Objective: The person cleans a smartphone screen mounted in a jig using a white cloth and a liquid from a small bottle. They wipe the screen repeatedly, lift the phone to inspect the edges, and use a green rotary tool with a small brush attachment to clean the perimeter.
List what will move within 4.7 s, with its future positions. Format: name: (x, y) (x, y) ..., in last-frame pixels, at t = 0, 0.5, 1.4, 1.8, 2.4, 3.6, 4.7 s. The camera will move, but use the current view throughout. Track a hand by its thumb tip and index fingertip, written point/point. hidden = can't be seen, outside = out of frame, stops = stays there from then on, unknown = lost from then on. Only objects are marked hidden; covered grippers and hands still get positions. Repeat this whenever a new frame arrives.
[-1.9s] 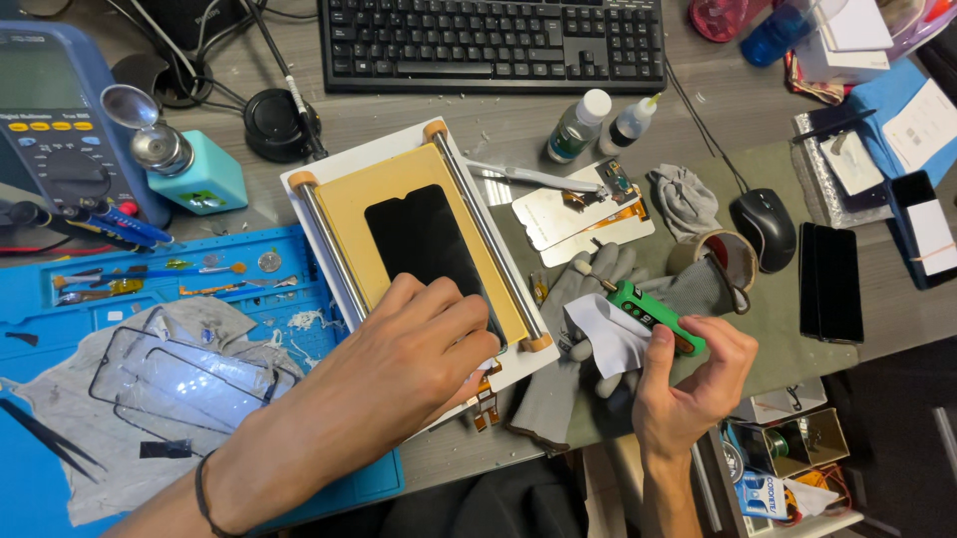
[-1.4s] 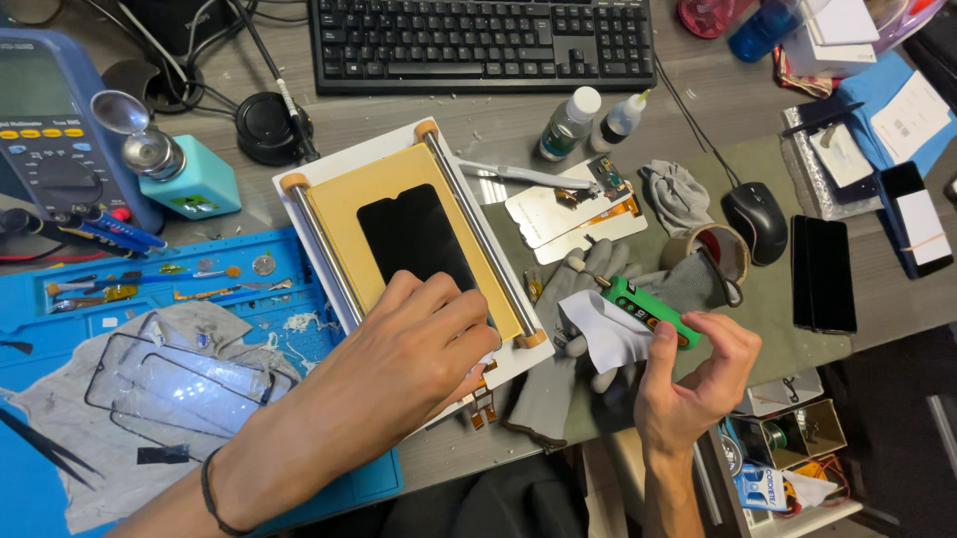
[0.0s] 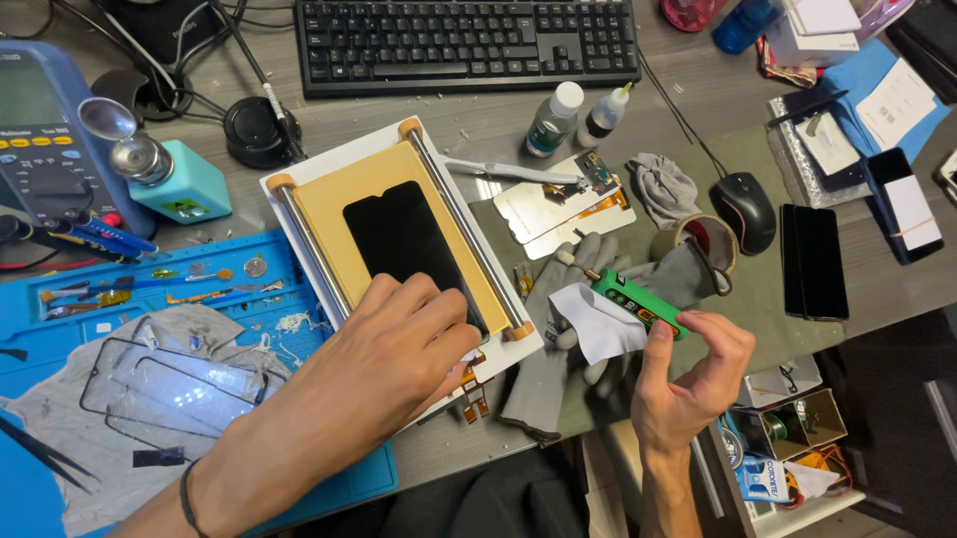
small white cleaning cloth: (470, 359) (477, 353) (490, 344) hidden hidden (490, 343) hidden
left hand: (461, 363)/(449, 359) (464, 340)/(450, 356) (478, 334)/(468, 343) (467, 357)/(454, 355) (468, 354)/(461, 351) (476, 343)/(468, 345) (478, 340)/(466, 350)

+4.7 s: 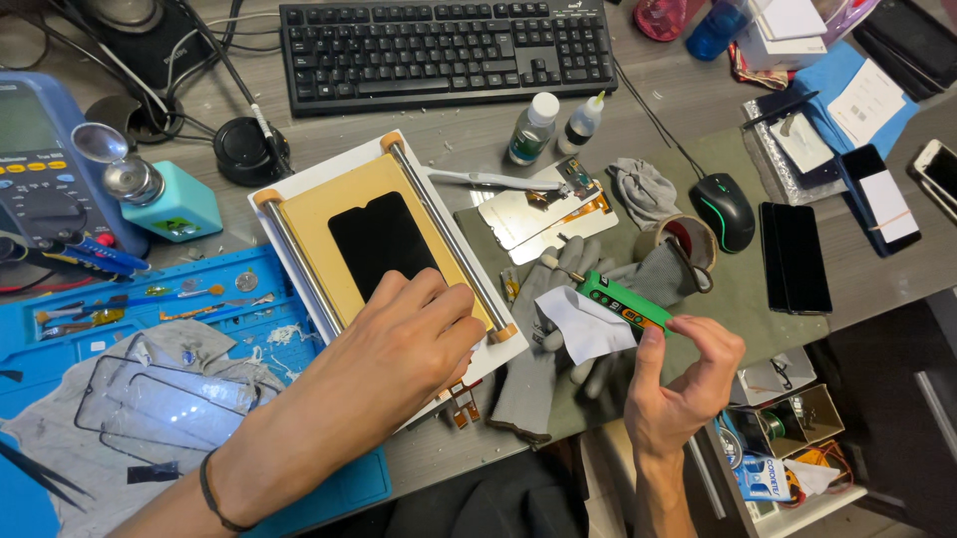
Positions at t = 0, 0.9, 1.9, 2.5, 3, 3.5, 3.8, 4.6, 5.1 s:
black phone screen with orange flex cable: (390, 254) (390, 254) (390, 254) (390, 254) (390, 254) (370, 283) stops
small white cleaning cloth: hidden hidden (332, 409) (342, 407) (363, 423) stops
green rotary tool: (624, 303) (625, 304) (596, 303) stops
left hand: (463, 342)/(451, 352) (433, 342)/(429, 371) (365, 397)/(371, 385) (379, 393)/(375, 384) (383, 407)/(383, 402) (377, 405)/(378, 406) stops
right hand: (658, 326)/(677, 324) (657, 330)/(677, 328) (512, 380)/(509, 380) (509, 362)/(515, 342) (476, 389)/(470, 363) (473, 381)/(472, 386) (471, 381)/(459, 369) (471, 379)/(471, 383) (466, 375)/(466, 390)

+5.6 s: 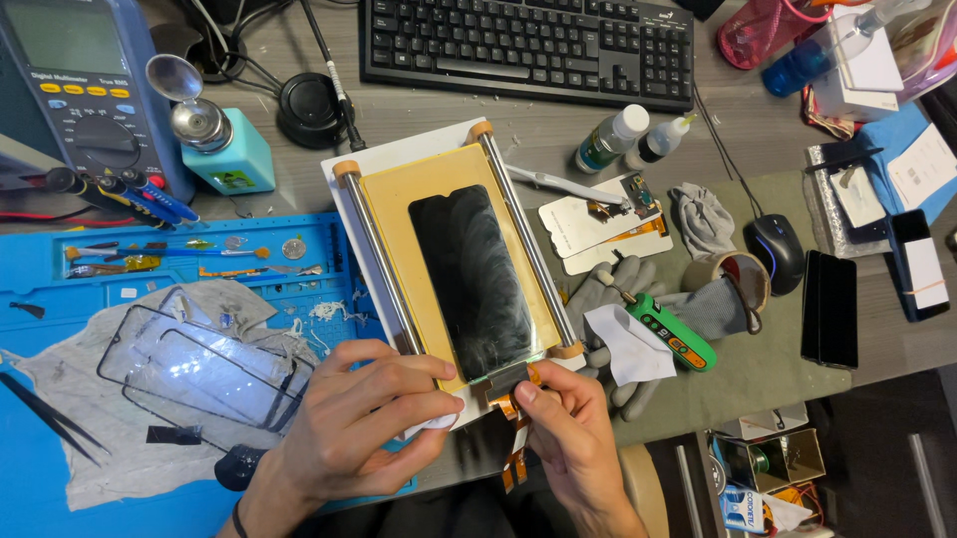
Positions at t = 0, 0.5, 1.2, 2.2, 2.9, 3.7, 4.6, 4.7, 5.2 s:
black phone screen with orange flex cable: (473, 282) (476, 282) (484, 278) (503, 268) (683, 376) (580, 260) (485, 202) (486, 200) (489, 221)
small white cleaning cloth: (434, 424) (432, 423) (429, 425) (434, 424) (419, 506) (422, 424) stops
left hand: (443, 405)/(451, 410) (442, 408)/(452, 410) (442, 407)/(449, 410) (442, 407)/(450, 412) (450, 510)/(453, 501) (440, 414)/(444, 412) stops
right hand: (520, 387)/(510, 396) (526, 387)/(511, 385) (539, 378)/(528, 372) (579, 332)/(562, 330) (808, 402)/(731, 418) (683, 297)/(651, 306) (564, 222)/(550, 239) (562, 221)/(548, 238) (563, 260)/(536, 267)

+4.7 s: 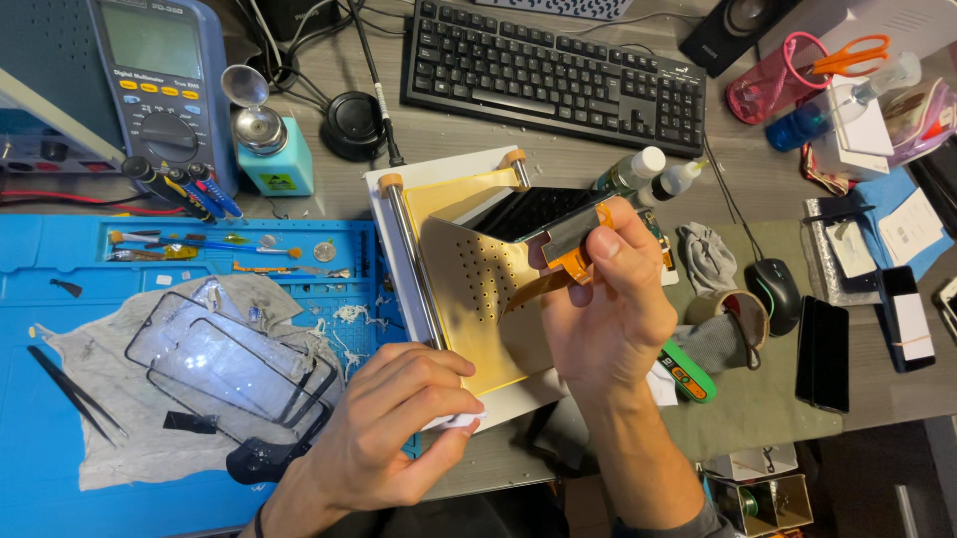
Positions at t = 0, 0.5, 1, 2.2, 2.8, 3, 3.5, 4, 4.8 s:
black phone screen with orange flex cable: (531, 217) (530, 236) (517, 278) (490, 289) stops
right hand: (600, 241)/(583, 255) (595, 277)/(567, 282) (566, 370)/(558, 381) (539, 404)/(547, 382) (530, 404)/(557, 409) (542, 414)/(565, 408) (555, 410)/(579, 381) (567, 398)/(581, 381) (543, 326)/(517, 300)

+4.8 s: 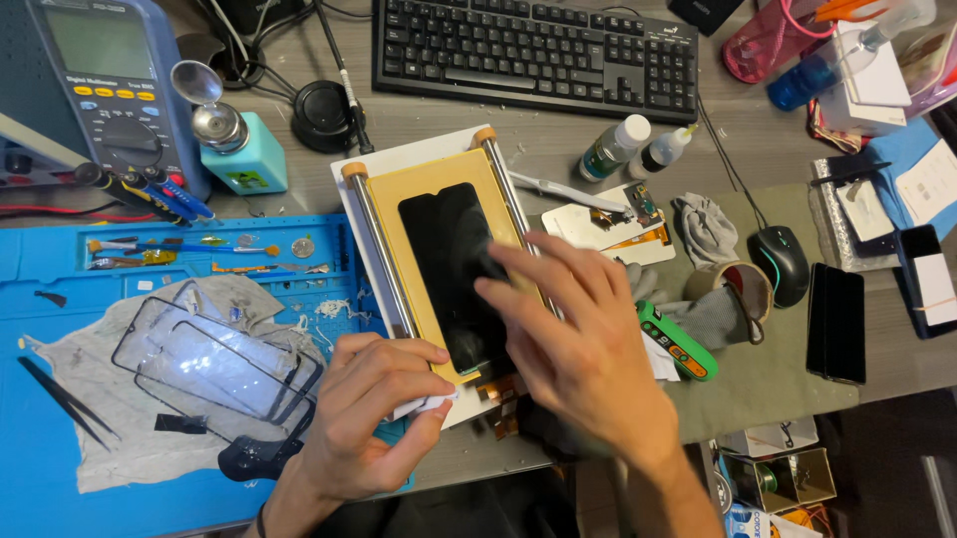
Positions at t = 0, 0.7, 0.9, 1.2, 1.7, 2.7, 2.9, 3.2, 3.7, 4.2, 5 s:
small white cleaning cloth: (423, 405) (423, 403) (421, 404) (420, 405) (414, 401) (411, 403) (409, 404) (410, 403) (411, 401) (385, 371) (490, 371)
left hand: (443, 396)/(446, 399) (439, 396)/(443, 395) (439, 393)/(443, 394) (439, 397)/(443, 398) (438, 390)/(440, 390) (432, 396)/(438, 394) (432, 396)/(438, 394) (432, 397)/(438, 394) (432, 399)/(433, 398) (412, 367)/(415, 360) (480, 368)/(485, 358)
right hand: (515, 312)/(485, 287) (460, 305)/(437, 272) (462, 300)/(439, 265) (537, 275)/(527, 270) (541, 273)/(527, 265) (491, 145)/(493, 151) (510, 149)/(505, 150) (515, 161)/(515, 169) (569, 180)/(559, 175) (571, 204)/(575, 217) (506, 399)/(521, 346)

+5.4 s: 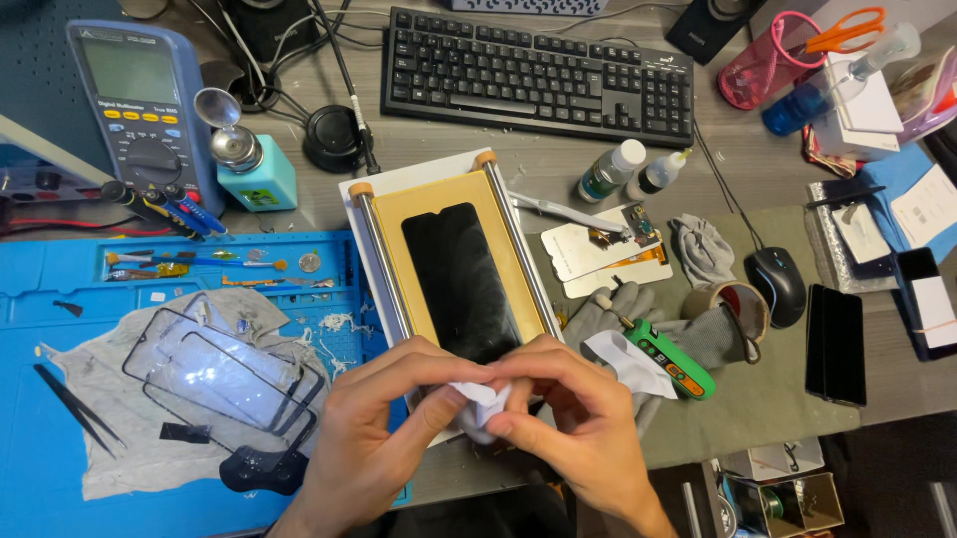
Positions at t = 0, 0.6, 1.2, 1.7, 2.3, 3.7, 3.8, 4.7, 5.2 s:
small white cleaning cloth: (481, 403) (485, 399) (498, 409) (502, 433) (466, 480) (469, 426) (462, 422) (389, 380) (435, 380)
small needle-tip squeeze bottle: (658, 175) (658, 175) (658, 175) (658, 175) (658, 175) (658, 175) (658, 175) (729, 185) (569, 357)
left hand: (464, 388)/(488, 376) (429, 377)/(441, 389) (488, 428)/(474, 373) (460, 441)/(468, 424) (467, 476)/(475, 471) (485, 476)/(505, 414) (475, 451)/(491, 413) (414, 375)/(426, 372) (457, 383)/(458, 372)
right hand: (489, 418)/(493, 377) (488, 451)/(514, 435) (511, 411)/(530, 407) (521, 429)/(545, 452) (486, 478)/(474, 492) (478, 449)/(501, 437) (489, 442)/(499, 434) (700, 191)/(736, 176) (599, 332)/(587, 329)

